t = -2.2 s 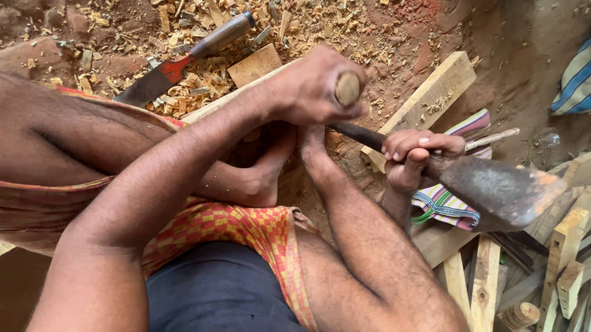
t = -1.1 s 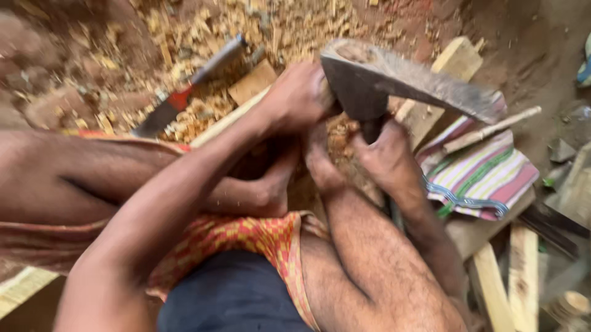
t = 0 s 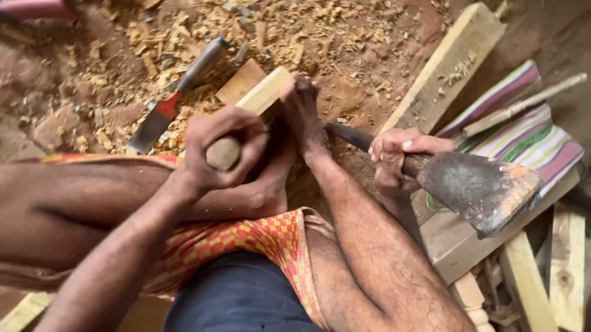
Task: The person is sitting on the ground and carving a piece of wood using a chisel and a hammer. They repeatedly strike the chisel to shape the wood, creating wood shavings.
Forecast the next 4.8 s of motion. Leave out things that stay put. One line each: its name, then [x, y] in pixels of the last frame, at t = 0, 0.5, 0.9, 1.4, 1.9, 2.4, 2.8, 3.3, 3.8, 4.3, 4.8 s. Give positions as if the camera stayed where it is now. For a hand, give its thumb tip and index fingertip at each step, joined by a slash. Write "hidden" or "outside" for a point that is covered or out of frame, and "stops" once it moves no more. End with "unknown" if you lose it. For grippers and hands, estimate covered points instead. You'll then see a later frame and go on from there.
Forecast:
wooden-handled chisel: [224, 152] [288, 74] [170, 124] [246, 99] [255, 107] [289, 118] [277, 126] [284, 109] [306, 93] [292, 75] [197, 85]
iron adze hammer with dark handle: [448, 178] [455, 172] [465, 176] [451, 176] [476, 179] [474, 174] [364, 127] [357, 108] [427, 130] [414, 127] [431, 122]
left hand: [326, 80]/[320, 77] [320, 69]/[318, 74] [219, 128]/[212, 130] [278, 115]/[253, 106] [291, 120]/[274, 117] [309, 132]/[291, 132] [302, 126]/[310, 117] [308, 117]/[317, 97] [322, 113]/[318, 107] [313, 93]/[307, 94] [256, 95]/[248, 88]
right hand: [291, 89]/[277, 65] [285, 95]/[273, 66] [298, 98]/[281, 69] [374, 130]/[406, 127] [417, 147]/[442, 147] [415, 143]/[439, 141] [340, 138]/[347, 125] [338, 129]/[348, 113] [394, 117]/[403, 112] [370, 118]/[384, 107] [288, 103]/[295, 94]

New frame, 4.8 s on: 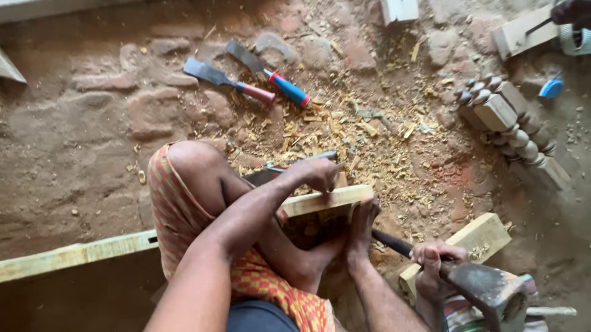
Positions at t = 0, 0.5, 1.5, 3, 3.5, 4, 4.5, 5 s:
wooden-handled chisel: [300, 172] [385, 195] [395, 215] [372, 219] [387, 208] [336, 220] [386, 190] [359, 147]
iron adze hammer with dark handle: [462, 277] [497, 325] outside [415, 244] [421, 223] [493, 321] [445, 328] [447, 324]
left hand: [336, 197]/[331, 190] [408, 221]/[387, 208] [407, 234]/[391, 214] [382, 236]/[386, 224] [390, 217]/[381, 217] [401, 215]/[396, 198] [385, 202]/[379, 204] [380, 166]/[370, 161]
right hand: [349, 215]/[359, 211] [343, 213]/[351, 210] [339, 224]/[346, 219] [392, 257]/[400, 253] [388, 248]/[395, 247] [452, 272]/[471, 279] [339, 206]/[349, 189] [362, 207]/[363, 188]

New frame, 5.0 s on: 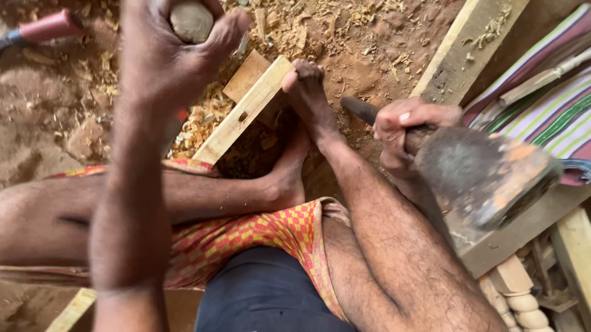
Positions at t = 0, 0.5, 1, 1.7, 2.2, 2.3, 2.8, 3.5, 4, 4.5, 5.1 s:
wooden-handled chisel: [191, 22] [238, 65] [239, 64] [273, 99] [315, 66] [288, 83] [312, 74] [250, 118] [267, 73] [299, 100] [329, 76]
iron adze hammer with dark handle: [448, 159] [476, 164] [476, 164] [362, 87] outside [359, 72] [430, 130] [466, 143] [483, 162] [510, 157] outside
left hand: [245, 27]/[229, 28] [262, 81]/[252, 56] [283, 73]/[263, 72] [305, 108]/[306, 92] [329, 79]/[327, 71] [312, 102]/[307, 90] [335, 69]/[332, 68] [276, 85]/[272, 87] [310, 92]/[284, 86] [316, 120]/[305, 109] [333, 97]/[327, 93]
right hand: [302, 73]/[277, 55] [289, 74]/[277, 45] [305, 95]/[330, 84] [364, 118]/[367, 110] [468, 91]/[485, 74] [359, 87]/[360, 75] [323, 72]/[322, 59] [319, 67]/[327, 59] [289, 81]/[294, 74] [377, 143]/[388, 122] [327, 115]/[331, 99]

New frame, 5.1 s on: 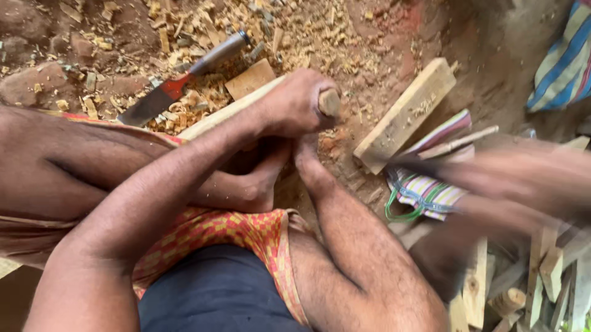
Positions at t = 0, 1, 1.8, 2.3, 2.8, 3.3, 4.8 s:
wooden-handled chisel: [328, 102] [320, 91] [319, 73] [293, 85] [306, 90] [303, 106] [317, 98]
iron adze hammer with dark handle: [517, 184] [397, 177] [426, 169] [431, 177] [434, 184] [366, 118] [420, 165]
left hand: [327, 119]/[322, 115] [332, 85]/[316, 97] [327, 75]/[319, 91] [331, 100]/[305, 92] [336, 108]/[313, 99] [334, 126]/[334, 105] [325, 105]/[313, 106]
right hand: [319, 132]/[326, 121] [289, 89]/[293, 81] [391, 132]/[410, 139] [394, 143]/[412, 150] [396, 146]/[413, 154] [348, 147]/[351, 137] [342, 115]/[361, 98]

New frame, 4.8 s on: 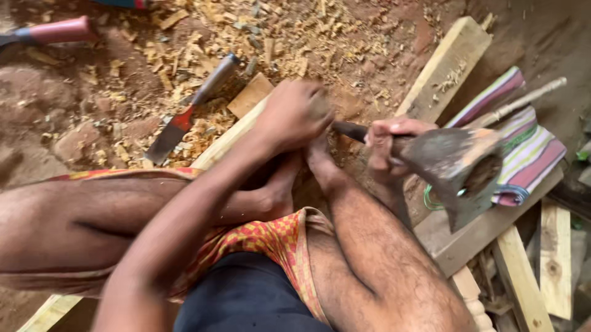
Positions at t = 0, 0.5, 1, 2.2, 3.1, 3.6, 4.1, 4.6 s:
wooden-handled chisel: [316, 101] [314, 75] [289, 102] [312, 115] [299, 115] [324, 85] [320, 71] [291, 105]
iron adze hammer with dark handle: [432, 157] [445, 165] [440, 170] [480, 198] [414, 139] [437, 156] [429, 166] [437, 175]
left hand: [324, 108]/[314, 109] [316, 84]/[316, 94] [314, 120]/[294, 111] [319, 131]/[321, 121] [318, 113]/[311, 96] [330, 97]/[323, 94] [324, 78]/[321, 83] [324, 125]/[307, 119]
right hand: [340, 116]/[356, 96] [326, 110]/[344, 100] [390, 138]/[414, 139] [465, 190]/[486, 165] [372, 122]/[387, 112] [290, 108]/[299, 96] [282, 109]/[290, 97] [276, 113]/[283, 100]

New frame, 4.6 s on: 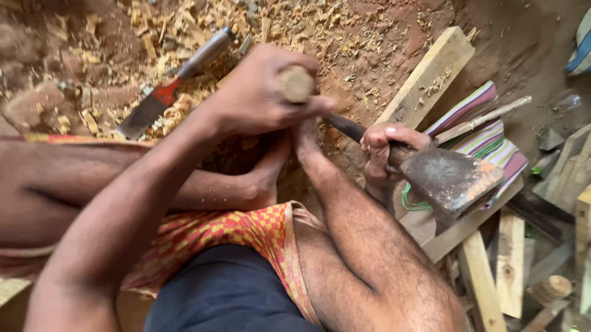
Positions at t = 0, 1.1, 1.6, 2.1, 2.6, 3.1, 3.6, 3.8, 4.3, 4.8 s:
wooden-handled chisel: [294, 85] [337, 79] [326, 94] [328, 98] [310, 105] [299, 108] [305, 88] [306, 88] [299, 87] [306, 53]
iron adze hammer with dark handle: [425, 171] [445, 185] [398, 119] [529, 174] [525, 170] [400, 163] [424, 157] [426, 160] [435, 159] [427, 153]
left hand: [326, 108]/[307, 101] [355, 96]/[334, 86] [332, 113]/[329, 102] [328, 115]/[328, 108] [314, 126]/[313, 114] [316, 123]/[304, 113] [321, 83]/[319, 78] [309, 101]/[299, 110] [318, 81]/[315, 74] [311, 70]/[313, 72]
right hand: [270, 98]/[278, 85] [273, 107]/[280, 95] [307, 121]/[315, 107] [288, 114]/[293, 100] [289, 109]/[294, 96] [286, 90]/[293, 79] [288, 84]/[295, 74] [286, 84]/[294, 74] [390, 128]/[410, 127] [384, 123]/[401, 127]

